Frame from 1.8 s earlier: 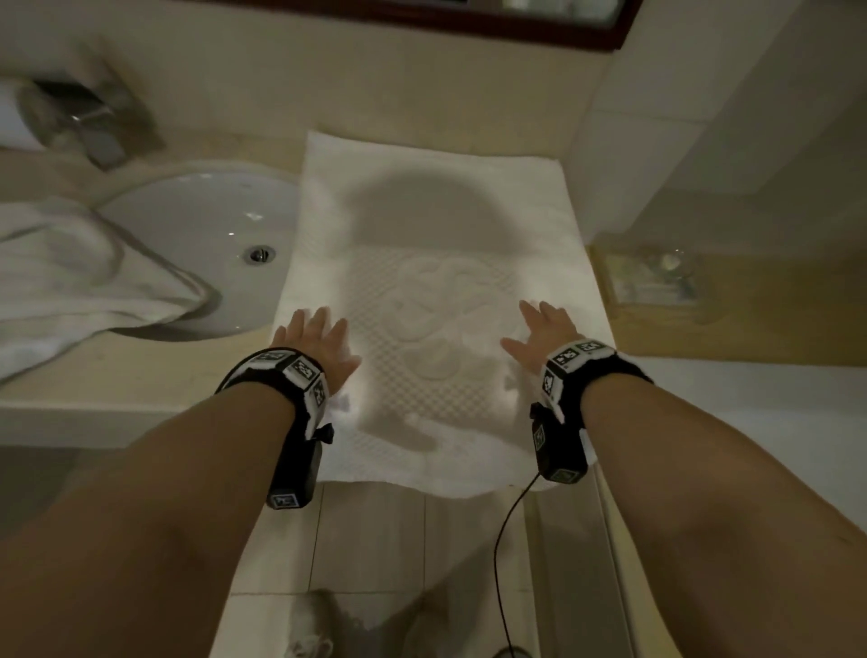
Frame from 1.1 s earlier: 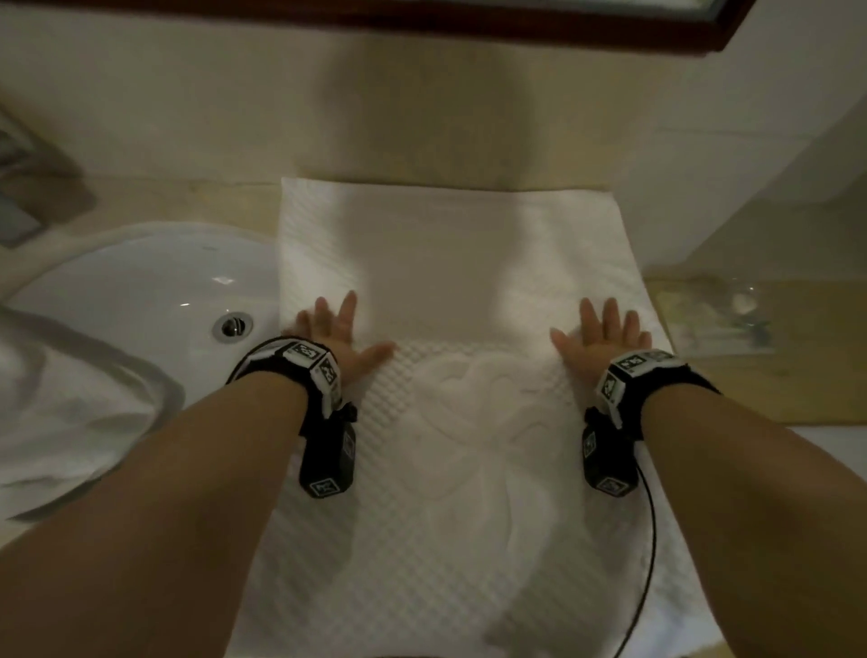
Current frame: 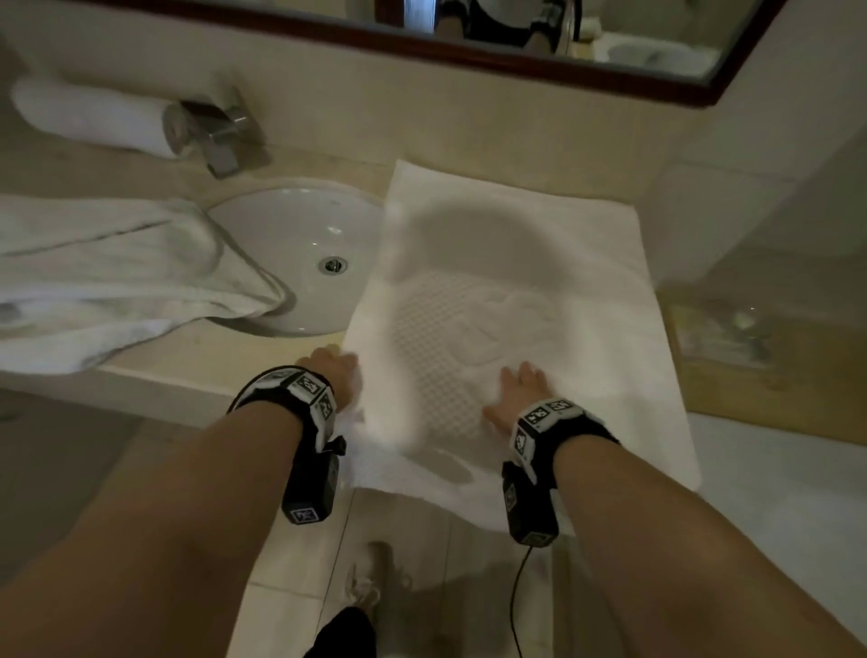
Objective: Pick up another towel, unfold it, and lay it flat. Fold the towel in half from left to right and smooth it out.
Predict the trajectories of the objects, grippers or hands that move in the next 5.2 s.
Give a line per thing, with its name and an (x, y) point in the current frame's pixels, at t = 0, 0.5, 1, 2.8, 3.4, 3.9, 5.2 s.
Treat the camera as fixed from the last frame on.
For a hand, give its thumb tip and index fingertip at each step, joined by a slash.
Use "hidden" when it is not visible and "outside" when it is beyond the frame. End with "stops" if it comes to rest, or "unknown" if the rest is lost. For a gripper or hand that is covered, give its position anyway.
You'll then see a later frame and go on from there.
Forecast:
white waffle-textured towel: (508, 332) (507, 334) (510, 334) (521, 314) (522, 327) (513, 336) (566, 381)
left hand: (351, 375)/(345, 364) (346, 414)/(325, 385) (347, 409)/(340, 370) (421, 357)/(413, 373) (458, 315)/(440, 317) (453, 296)/(442, 288) (615, 326)/(638, 335)
right hand: (487, 409)/(508, 366) (413, 449)/(417, 460) (354, 451)/(379, 448) (441, 395)/(454, 401) (521, 398)/(535, 434) (530, 414)/(543, 444) (646, 413)/(650, 446)

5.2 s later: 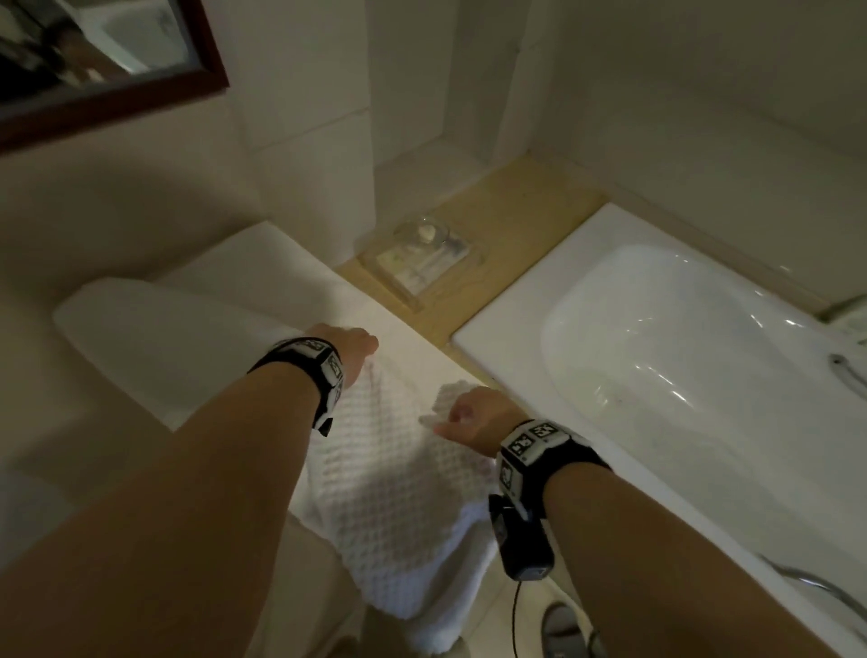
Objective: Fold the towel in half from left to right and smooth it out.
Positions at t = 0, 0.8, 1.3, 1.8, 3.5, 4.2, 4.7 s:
white waffle-textured towel: (359, 407) (379, 387) (394, 387) (356, 352) (378, 426) (386, 413) (390, 425)
left hand: (344, 360)/(369, 342) (395, 329)/(403, 317) (402, 329)/(407, 328) (416, 386)/(395, 351) (413, 582)/(407, 537) unknown
right hand: (431, 420)/(456, 435) (464, 386)/(468, 398) (476, 391)/(476, 387) (481, 434)/(497, 435) (449, 599)/(480, 569) (491, 586)/(495, 586) (519, 590)/(521, 570)

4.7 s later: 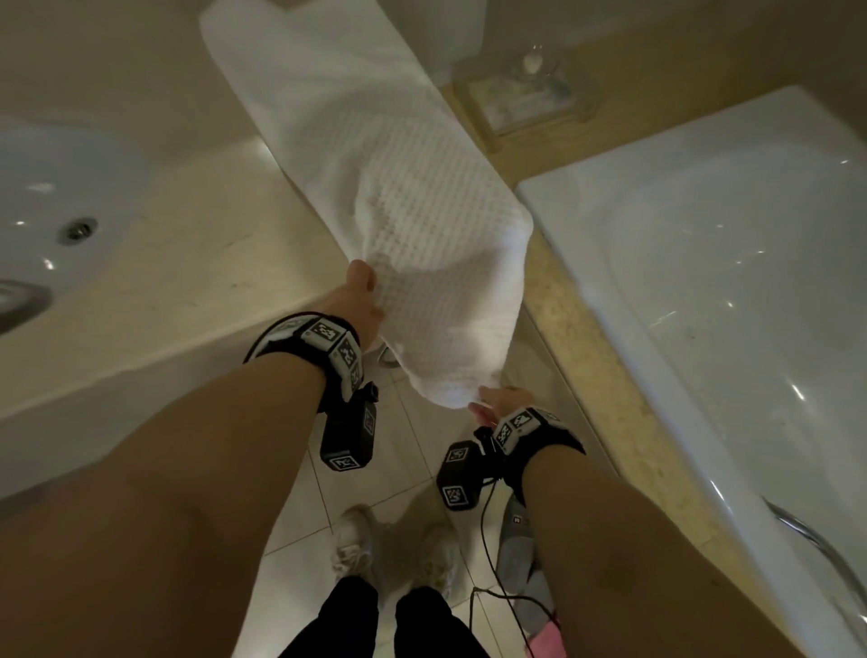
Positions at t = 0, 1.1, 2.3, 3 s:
white waffle-textured towel: (400, 183) (389, 165) (411, 204) (413, 208)
left hand: (374, 308)/(366, 286) (403, 343)/(389, 319) (397, 381)/(386, 366) (404, 373)/(391, 364)
right hand: (477, 390)/(490, 388) (513, 274)/(529, 234) (507, 332)/(522, 328) (514, 356)/(540, 331)

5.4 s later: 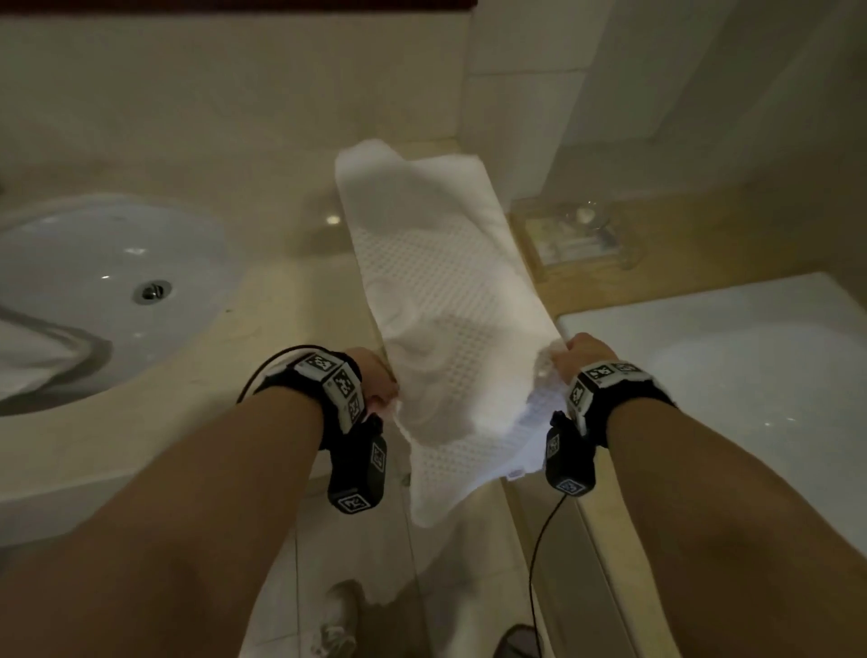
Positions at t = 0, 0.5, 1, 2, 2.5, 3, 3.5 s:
white waffle-textured towel: (450, 319) (444, 309) (444, 290) (440, 279) (437, 282) (441, 278) (396, 254)
left hand: (395, 389)/(393, 390) (373, 327)/(365, 333) (364, 240)/(348, 235) (363, 218)/(336, 191) unknown
right hand: (556, 347)/(570, 348) (523, 313)/(538, 303) (455, 226)/(476, 230) (472, 176)/(482, 167) (471, 174)/(489, 161) (474, 168)/(487, 163) (439, 122)/(441, 134)

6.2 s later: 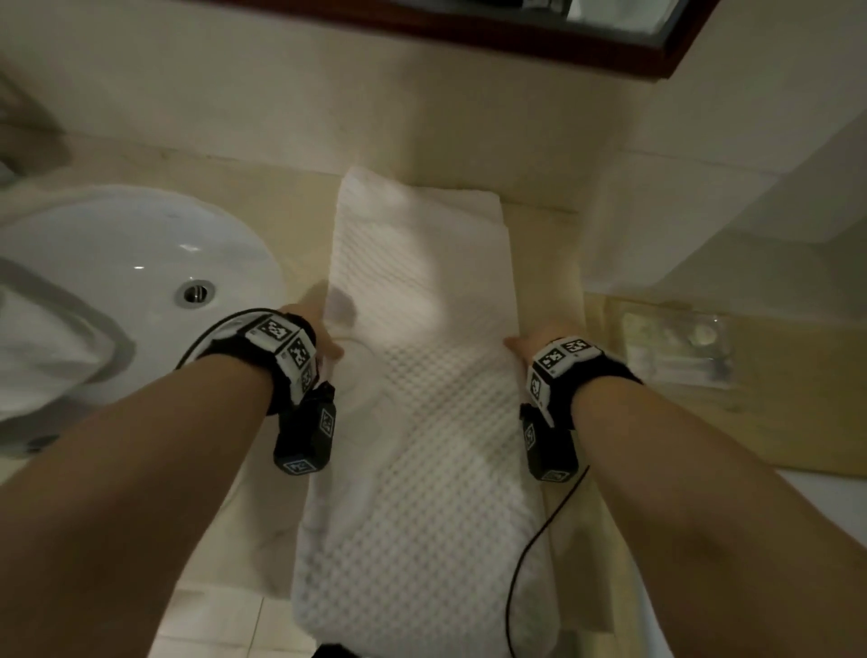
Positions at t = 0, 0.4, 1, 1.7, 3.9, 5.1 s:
white waffle-textured towel: hidden (417, 402) (417, 400) (412, 387) (400, 383) (395, 376)

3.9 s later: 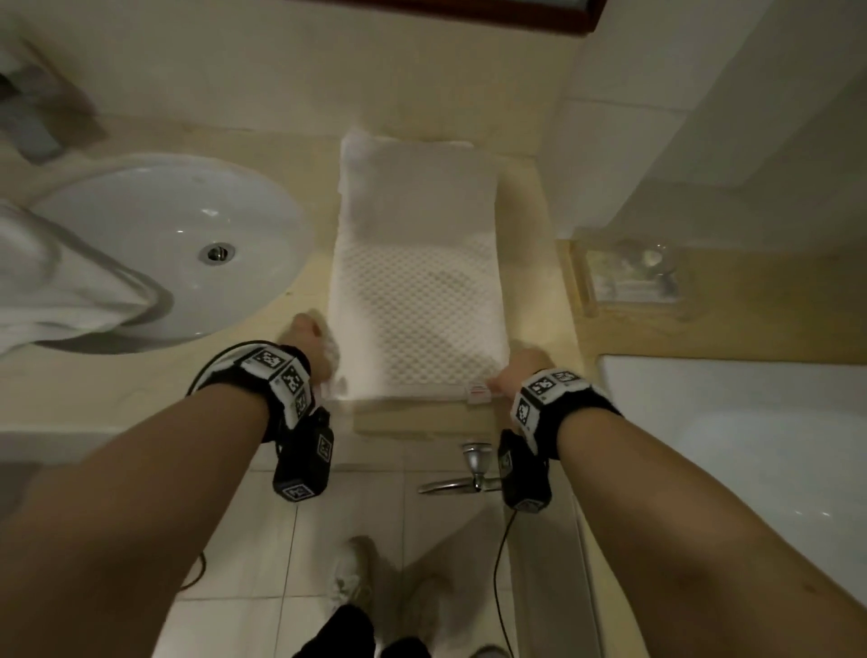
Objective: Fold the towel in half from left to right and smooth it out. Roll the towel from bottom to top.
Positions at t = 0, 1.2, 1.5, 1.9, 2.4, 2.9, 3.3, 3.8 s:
white waffle-textured towel: (419, 271) (414, 264) (414, 256) stops
left hand: (322, 368)/(313, 335) (351, 379)/(367, 348) (348, 355)/(349, 351) (356, 333)/(357, 328) (381, 341)/(400, 321) (370, 332)/(385, 323) (357, 362)/(373, 342) (357, 325)/(366, 309)
right hand: (488, 388)/(501, 378) (472, 392)/(454, 358) (467, 369)/(454, 351) (464, 346)/(465, 333) (461, 344)/(460, 325) (451, 346)/(437, 331) (455, 347)/(444, 343) (442, 336)/(429, 314)

